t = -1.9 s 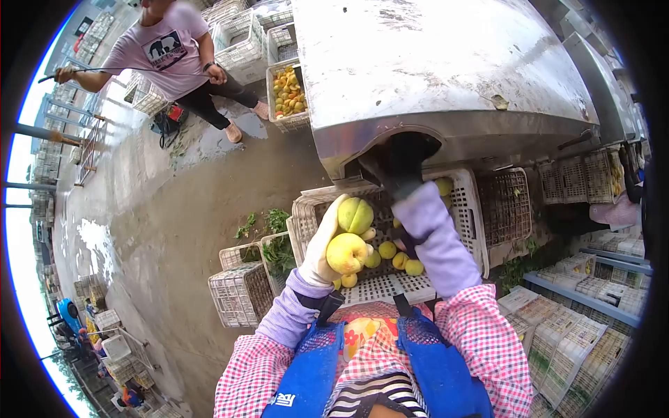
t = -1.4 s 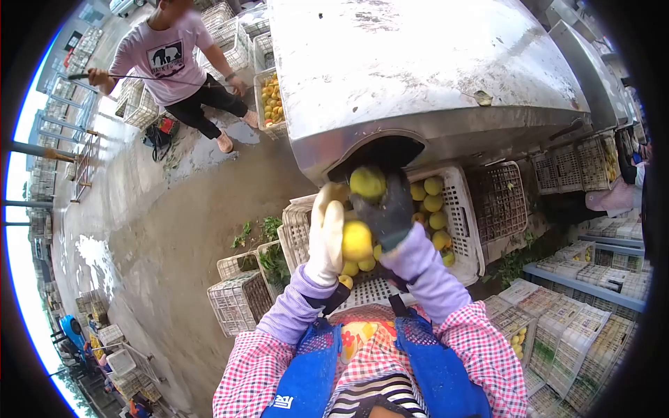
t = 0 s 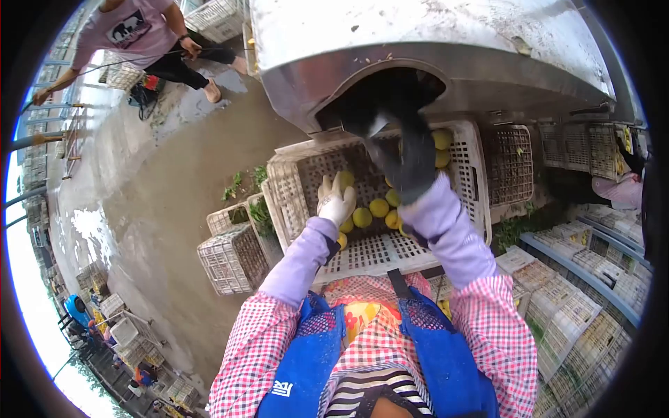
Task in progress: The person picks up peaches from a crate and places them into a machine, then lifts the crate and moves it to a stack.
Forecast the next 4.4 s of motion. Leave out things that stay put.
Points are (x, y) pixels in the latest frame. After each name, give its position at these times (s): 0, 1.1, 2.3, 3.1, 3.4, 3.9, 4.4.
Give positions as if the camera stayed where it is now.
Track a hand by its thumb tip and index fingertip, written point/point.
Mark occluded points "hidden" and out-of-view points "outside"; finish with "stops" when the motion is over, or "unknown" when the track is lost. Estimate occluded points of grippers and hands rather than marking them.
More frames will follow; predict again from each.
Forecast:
yellow-green peach: (344, 182) (346, 184) (364, 131) hidden hidden hidden hidden
yellow peach: hidden (350, 222) (342, 201) (353, 153) hidden hidden hidden
yellow-green peach: hidden hidden hidden hidden (346, 225) (342, 225) (386, 180)
left hand: (350, 192)/(343, 172) (353, 190)/(349, 172) (321, 163)/(326, 136) (312, 152)/(333, 141) (335, 220)/(316, 208) (346, 242)/(332, 230) (355, 230)/(335, 227)
right hand: (369, 140)/(378, 116) (369, 207)/(379, 157) (345, 153)/(374, 114) (340, 173)/(365, 130) (362, 125)/(370, 108) (343, 226)/(336, 215) (379, 204)/(384, 168)

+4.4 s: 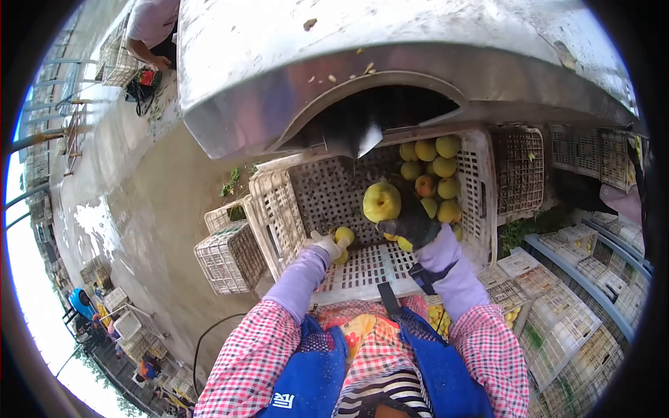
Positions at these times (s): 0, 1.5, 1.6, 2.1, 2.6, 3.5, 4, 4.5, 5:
yellow peach: hidden (361, 232) (358, 227) (365, 219) (364, 200) hidden hidden hidden hidden
green peach: hidden hidden hidden hidden (325, 286) (320, 237) (334, 238) hidden hidden
left hand: (349, 244)/(330, 238) (353, 241)/(347, 223) (344, 231)/(335, 227) (336, 235)/(326, 227) (330, 261)/(298, 206) (300, 219)/(289, 177) (330, 248)/(325, 194) (267, 219)/(254, 193) (244, 257)/(238, 240)
right hand: (373, 226)/(381, 184) (363, 236)/(356, 217) (363, 239)/(356, 218) (359, 234)/(361, 208) (346, 208)/(393, 164) (344, 158)/(345, 113) (320, 257)/(346, 210) (338, 152)/(388, 100) (481, 190)/(505, 186)

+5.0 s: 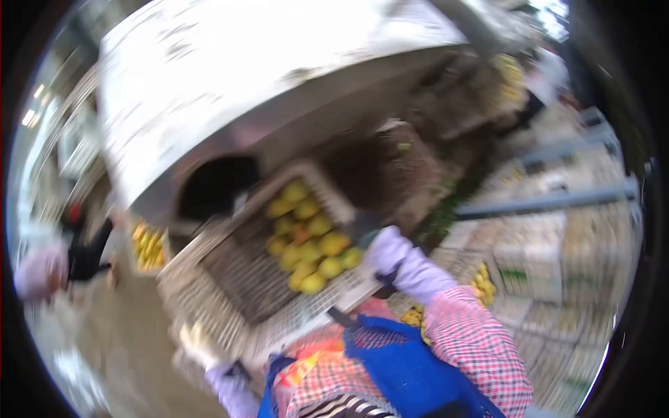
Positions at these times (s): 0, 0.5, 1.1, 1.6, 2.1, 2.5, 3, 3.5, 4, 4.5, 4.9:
white plastic crate: (274, 261) (284, 252) stops
red-blushed peach: hidden (314, 202) (306, 203) (300, 203) (257, 259) (231, 240) hidden hidden hidden hidden hidden
yellow peach: hidden hidden hidden (277, 219) (224, 265) (207, 272) (218, 272) hidden hidden hidden hidden
yellow-green peach: hidden hidden hidden hidden (251, 293) (231, 300) (234, 291) (236, 284) (235, 270) (227, 245) hidden
left hand: (200, 327)/(191, 317) (232, 288)/(219, 277) (296, 229)/(295, 206) (284, 218)/(267, 210) (233, 273)/(206, 253) (215, 280)/(191, 256) (239, 280)/(192, 258) (212, 270)/(200, 252) (213, 264)/(222, 243) (202, 256)/(215, 232) (245, 250)/(233, 243)
right hand: (352, 195)/(370, 180) (341, 212)/(342, 192) (320, 208)/(313, 196) (302, 211)/(299, 188) (267, 290)/(259, 235) (233, 253)/(240, 214) (227, 297)/(222, 249) (201, 201)/(211, 167) (239, 293)/(233, 249) (220, 268)/(230, 219) (232, 209)/(234, 183)

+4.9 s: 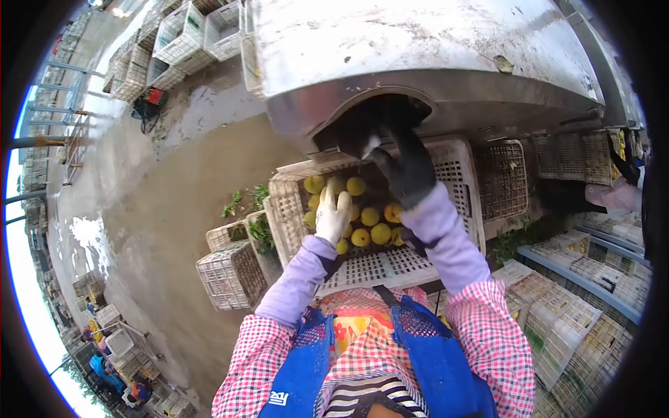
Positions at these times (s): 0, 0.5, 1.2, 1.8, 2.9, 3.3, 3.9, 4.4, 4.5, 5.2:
yellow-green peach: hidden hidden (346, 194) (318, 204) hidden hidden hidden hidden hidden hidden
yellow-green peach: hidden hidden (356, 225) (314, 251) (328, 207) (344, 205) (352, 145) hidden hidden hidden
left hand: (345, 195)/(333, 182) (381, 194)/(367, 172) (349, 190)/(356, 182) (312, 220)/(310, 178) (299, 170)/(321, 161) (296, 180)/(333, 162) (305, 182)/(316, 170) (357, 184)/(345, 168) (359, 183)/(350, 170) (349, 209)/(360, 188)
right hand: (371, 151)/(383, 127) (411, 214)/(412, 215) (373, 226)/(392, 180) (337, 145)/(355, 115) (338, 161)/(354, 116) (334, 228)/(349, 177) (336, 155)/(367, 126) (427, 194)/(434, 184) (428, 203)/(432, 195) (359, 225)/(385, 174)

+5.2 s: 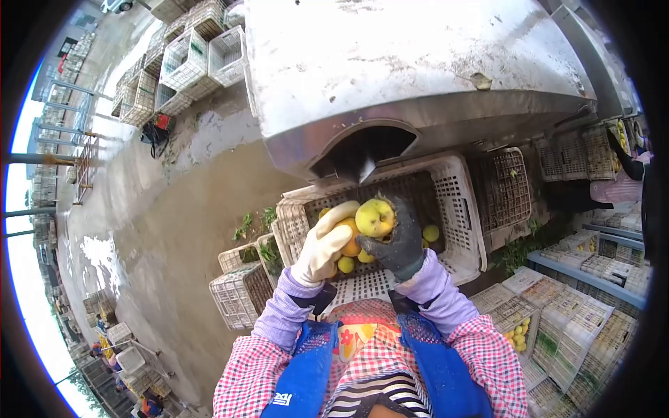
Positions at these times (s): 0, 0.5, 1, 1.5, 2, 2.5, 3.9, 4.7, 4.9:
orange-yellow peach: (348, 237) (319, 220) hidden hidden hidden hidden hidden hidden hidden
orange-yellow peach: hidden hidden hidden (394, 230) (385, 234) (363, 192) hidden hidden hidden
yellow-green peach: hidden hidden hidden hidden (362, 219) (312, 205) hidden hidden hidden
yellow peach: hidden hidden hidden hidden (365, 248) (330, 246) (326, 244) (352, 197) hidden
left hand: (345, 230)/(357, 210) (299, 216)/(318, 196) (314, 212)/(329, 205) (380, 243)/(380, 219) (365, 218)/(364, 211) (311, 211)/(315, 191) (307, 224)/(304, 201) (298, 214)/(310, 197) (297, 219)/(300, 212)
right hand: (356, 244)/(379, 196) (326, 196)/(353, 147) (330, 155)/(352, 123) (398, 236)/(398, 219) (383, 248)/(383, 220) (346, 211)/(380, 161) (328, 156)/(352, 124) (345, 209)/(365, 176) (336, 160)/(353, 132)

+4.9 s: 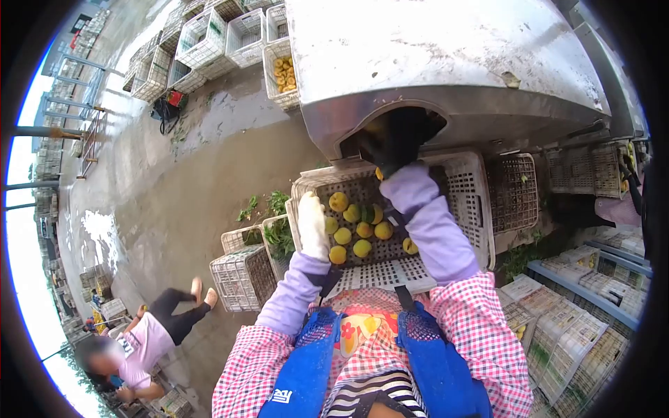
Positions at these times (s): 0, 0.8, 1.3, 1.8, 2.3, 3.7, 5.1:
yellow peach with leaf: hidden hidden (383, 222) (369, 167) hidden hidden hidden
leafy yellow peach: hidden hidden (348, 209) (327, 227) (349, 213) hidden hidden
pale green peach with leaf: hidden hidden (359, 246) (333, 269) (352, 258) (363, 218) hidden
left hand: (313, 199)/(316, 193) (352, 198)/(336, 182) (358, 222)/(341, 189) (334, 248)/(324, 196) (362, 236)/(338, 184) (337, 211)/(330, 174) (372, 210)/(357, 195)
right hand: (362, 141)/(381, 115) (381, 226)/(382, 207) (376, 253)/(388, 198) (363, 182)/(378, 146) (363, 227)/(378, 183) (357, 244)/(370, 196) (378, 233)/(382, 216)

